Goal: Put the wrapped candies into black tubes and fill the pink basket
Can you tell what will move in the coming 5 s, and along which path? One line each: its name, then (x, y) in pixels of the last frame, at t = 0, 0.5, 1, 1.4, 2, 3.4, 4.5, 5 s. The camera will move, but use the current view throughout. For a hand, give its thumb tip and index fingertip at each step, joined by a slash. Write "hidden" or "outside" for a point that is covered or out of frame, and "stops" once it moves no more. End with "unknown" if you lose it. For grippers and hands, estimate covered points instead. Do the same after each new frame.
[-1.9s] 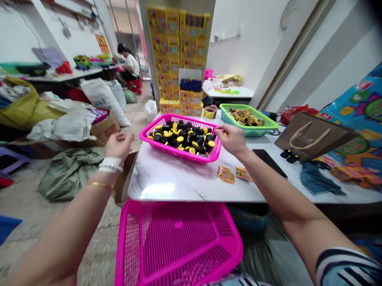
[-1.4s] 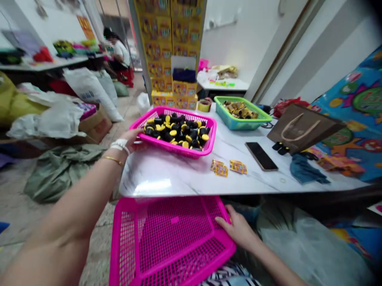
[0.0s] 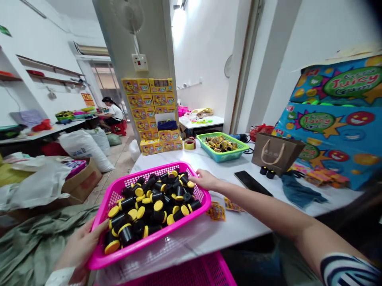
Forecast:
pink basket of black tubes: (150, 210) (154, 196) (154, 194) (160, 195) (160, 196) (171, 192) (169, 183) (171, 183)
green basket of wrappers: (221, 146) (221, 146) (220, 145) (214, 156) (182, 148) (167, 155) (160, 147) hidden
right hand: (190, 177)/(195, 179) (194, 164)/(197, 167) (212, 155)/(215, 151) (231, 172)/(226, 169) (203, 169)/(203, 169) (209, 167)/(210, 168) (197, 143)/(198, 147) unknown

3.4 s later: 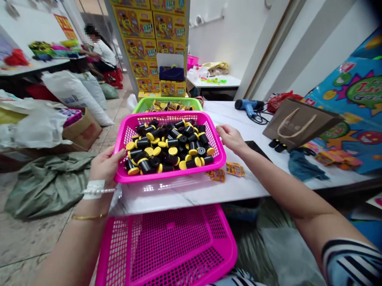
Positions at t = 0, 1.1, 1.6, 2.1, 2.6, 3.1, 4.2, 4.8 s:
pink basket of black tubes: (169, 148) (168, 139) (170, 140) (168, 136) (171, 135) stops
green basket of wrappers: (168, 106) (159, 94) hidden hidden hidden hidden hidden hidden
shallow pink mesh basket: (167, 246) (167, 246) (167, 246) (167, 246) (172, 248) (169, 258) stops
black tube with yellow cap: hidden hidden hidden hidden (187, 162) (193, 168) (243, 207) (226, 236)
yellow printed wrapper: hidden hidden hidden hidden hidden hidden (216, 181) (209, 196)
left hand: (129, 150)/(127, 144) (122, 145)/(117, 137) (125, 151)/(122, 146) (158, 199)/(158, 186) outside/(189, 272) outside/(186, 278) (221, 204)/(218, 185) (204, 211)/(211, 196)
right hand: (216, 127)/(215, 130) (206, 97)/(206, 104) unknown

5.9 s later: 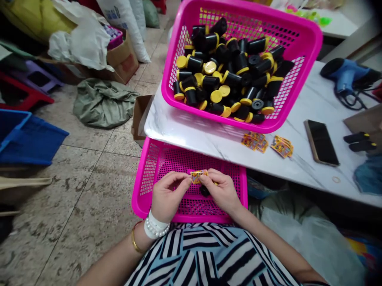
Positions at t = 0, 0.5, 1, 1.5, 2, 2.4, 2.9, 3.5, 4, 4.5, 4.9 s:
black tube with yellow cap: (205, 190) (183, 197) (185, 191) (199, 174) (191, 177) (195, 177) (200, 177) (195, 183) (200, 185) (195, 188) (194, 194)
yellow printed wrapper: (199, 176) (172, 183) (174, 190) (183, 176) (180, 176) (184, 177) (189, 173) (191, 183) (197, 184) (193, 187) (190, 191)
small yellow plastic tool: hidden hidden hidden (221, 179) (216, 183) (214, 184) (220, 183) (217, 188) (221, 193) (217, 193) (213, 192)
left hand: (190, 180)/(192, 180) (184, 183)/(185, 183) (183, 184)/(185, 184) (185, 179)/(186, 177) (181, 174)/(181, 176) (186, 175)/(186, 177) (186, 178)/(184, 167) (191, 183)/(192, 179) (194, 186)/(195, 177) (196, 191)/(198, 183) (195, 184)/(197, 191)
right hand: (201, 177)/(198, 187) (190, 183)/(196, 196) (192, 189)/(182, 179) (206, 179)/(204, 170) (201, 186)/(198, 175) (200, 184)/(201, 175) (201, 188)/(204, 175) (200, 192)/(196, 177) (202, 196)/(201, 186) (201, 192)/(201, 189) (200, 198)/(197, 191)

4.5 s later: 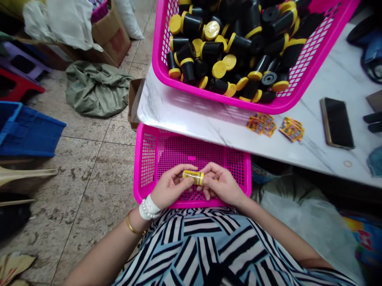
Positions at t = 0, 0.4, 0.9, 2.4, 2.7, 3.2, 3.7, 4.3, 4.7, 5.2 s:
black tube with yellow cap: (194, 177) (197, 181) (194, 178) (195, 184) (196, 183) (199, 172) stops
yellow printed wrapper: (191, 176) (195, 179) (192, 176) (191, 183) (190, 183) (196, 169) stops
yellow printed wrapper: hidden hidden hidden hidden hidden (257, 121) (257, 121) (211, 149) (203, 159) (200, 161)
small yellow plastic tool: (217, 180) (214, 180) hidden (215, 180) (215, 184) hidden hidden hidden (219, 164) (220, 165)
left hand: (196, 179)/(198, 170) (195, 172)/(197, 179) (192, 167)/(193, 174) (197, 184)/(198, 179) (195, 175)/(195, 179) (203, 173)/(203, 180) (191, 170)/(187, 163) (210, 155)/(209, 153) (201, 160)/(191, 162) (193, 167)/(196, 165)
right hand: (201, 179)/(201, 176) (200, 186)/(197, 178) (197, 175)/(195, 172) (203, 182)/(200, 180) (197, 190)/(195, 179) (203, 185)/(197, 181) (243, 141)/(243, 133) (214, 160)/(211, 152) (202, 161)/(205, 163) (204, 156)/(205, 165)

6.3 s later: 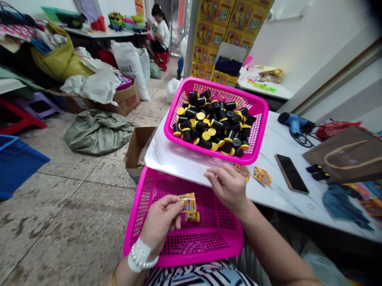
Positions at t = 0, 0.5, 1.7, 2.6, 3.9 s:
yellow printed wrapper: (187, 202) (185, 193) (186, 194) (191, 196) (188, 208)
black tube with yellow cap: hidden (217, 143) (199, 197) (325, 149) (199, 210)
small yellow plastic tool: hidden hidden (219, 199) (290, 165) (290, 165)
left hand: (186, 201)/(185, 204) (183, 195)/(183, 196) (183, 192)/(185, 192) (186, 198)/(186, 194) (195, 212)/(195, 200)
right hand: (207, 173)/(205, 173) (205, 147)/(213, 145) (199, 201)/(194, 188) (325, 153)/(323, 149) (200, 221)/(198, 202)

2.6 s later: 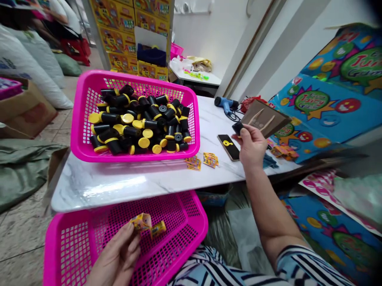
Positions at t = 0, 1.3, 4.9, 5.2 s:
yellow printed wrapper: (141, 222) (137, 244) (143, 258) (143, 258)
black tube with yellow cap: (238, 128) (147, 240) (146, 262) (146, 262)
left hand: (134, 229)/(134, 223) (142, 247)/(142, 230) unknown
right hand: (238, 132)/(238, 128) (148, 256)/(141, 233) (185, 176)/(183, 174) (184, 152)/(187, 150)

